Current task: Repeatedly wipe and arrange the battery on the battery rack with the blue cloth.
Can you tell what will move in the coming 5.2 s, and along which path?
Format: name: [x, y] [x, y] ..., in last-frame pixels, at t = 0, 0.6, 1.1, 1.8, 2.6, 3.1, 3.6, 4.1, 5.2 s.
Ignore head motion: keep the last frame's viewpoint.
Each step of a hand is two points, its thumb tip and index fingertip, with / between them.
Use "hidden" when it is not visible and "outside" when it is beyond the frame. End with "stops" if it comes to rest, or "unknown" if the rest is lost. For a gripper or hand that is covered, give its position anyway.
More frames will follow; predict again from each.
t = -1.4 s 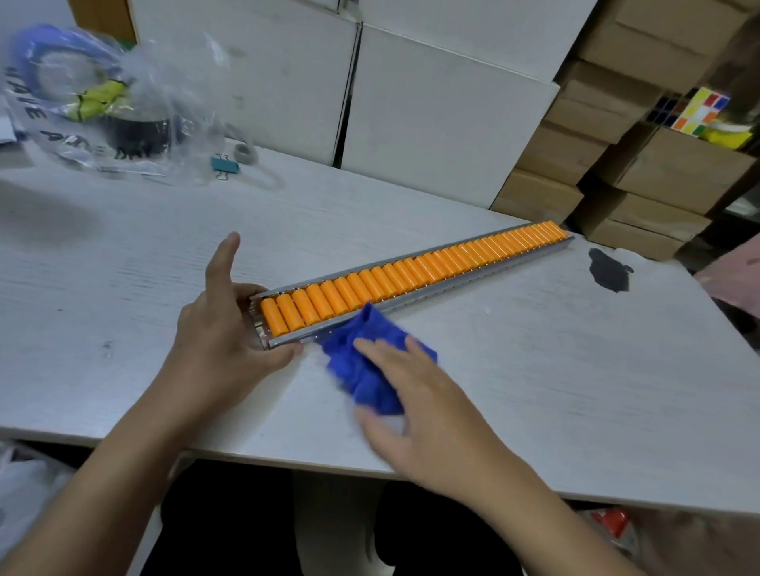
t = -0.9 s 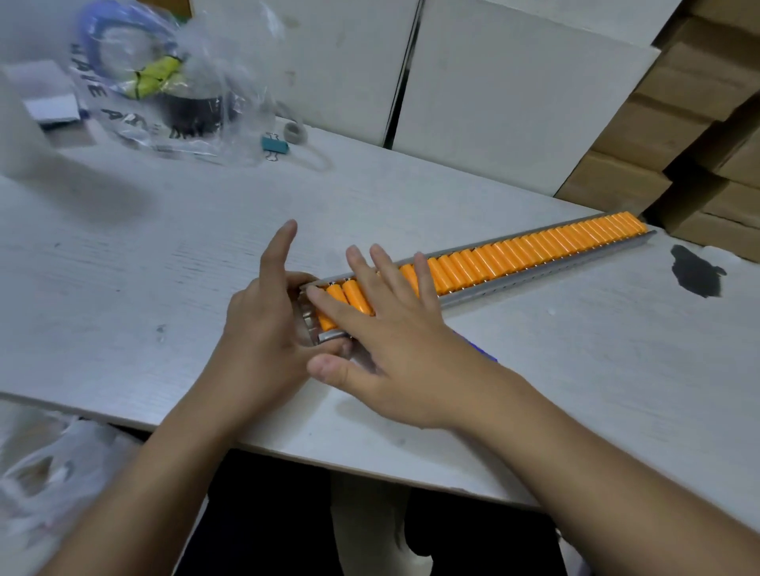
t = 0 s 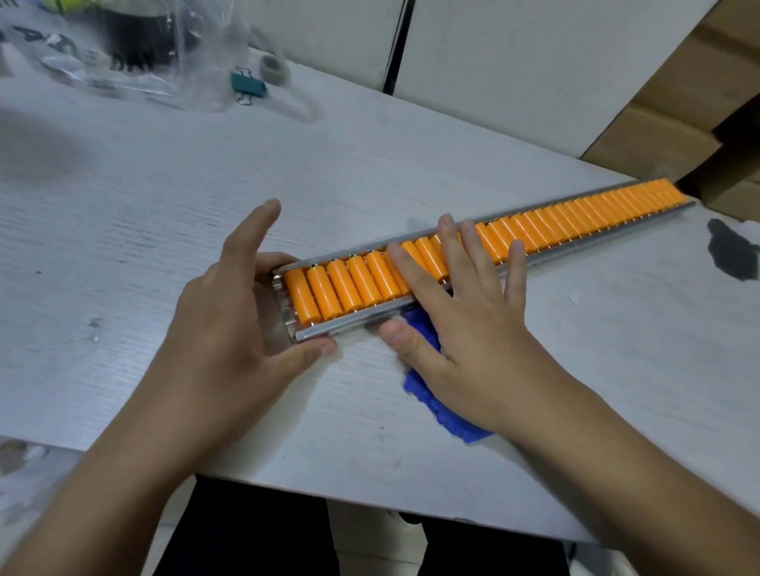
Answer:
gray metal rack with orange cylinders: [493, 241] [524, 226] [508, 236] [501, 245] [465, 247] [450, 262] [454, 255] [471, 256] [459, 262]
blue cloth: [437, 386] [437, 386] [437, 386] [437, 386] [437, 386] [437, 386] [437, 386] [437, 386] [634, 241]
left hand: [343, 357]/[288, 194] [383, 342]/[371, 249] [417, 317]/[433, 232] [401, 330]/[435, 219] [547, 257]/[557, 182] [487, 296]/[505, 204] [549, 261]/[560, 182] [554, 264]/[557, 187] [408, 331]/[402, 227]
right hand: [385, 314]/[390, 233] [444, 295]/[446, 221] [491, 277]/[492, 212] [533, 267]/[529, 211] [562, 254]/[556, 204] [580, 257]/[572, 208] [583, 254]/[574, 208] [624, 232]/[620, 201] [691, 242]/[694, 222]

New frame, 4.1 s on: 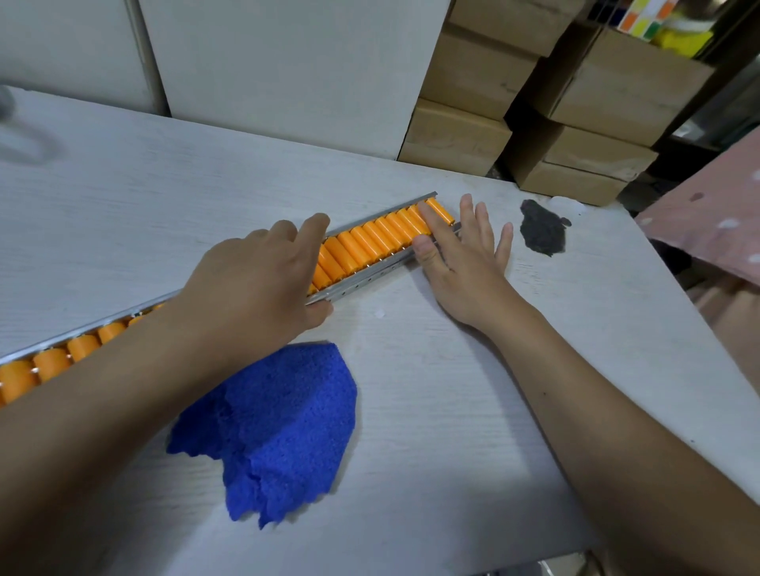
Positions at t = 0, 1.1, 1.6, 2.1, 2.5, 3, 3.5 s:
gray metal rack with orange cylinders: [243, 297] [201, 316] [208, 313] [214, 309] [181, 329] [128, 359] [102, 376]
blue cloth: [275, 425] [422, 250] [430, 204] [380, 229] [328, 250] [202, 306] outside
left hand: [340, 287]/[327, 205] [127, 420]/[123, 288] unknown
right hand: [418, 237]/[421, 202] [442, 249]/[427, 232] [444, 202]/[435, 198] [388, 228]/[383, 219] [331, 254]/[330, 235] [204, 311]/[208, 290] outside

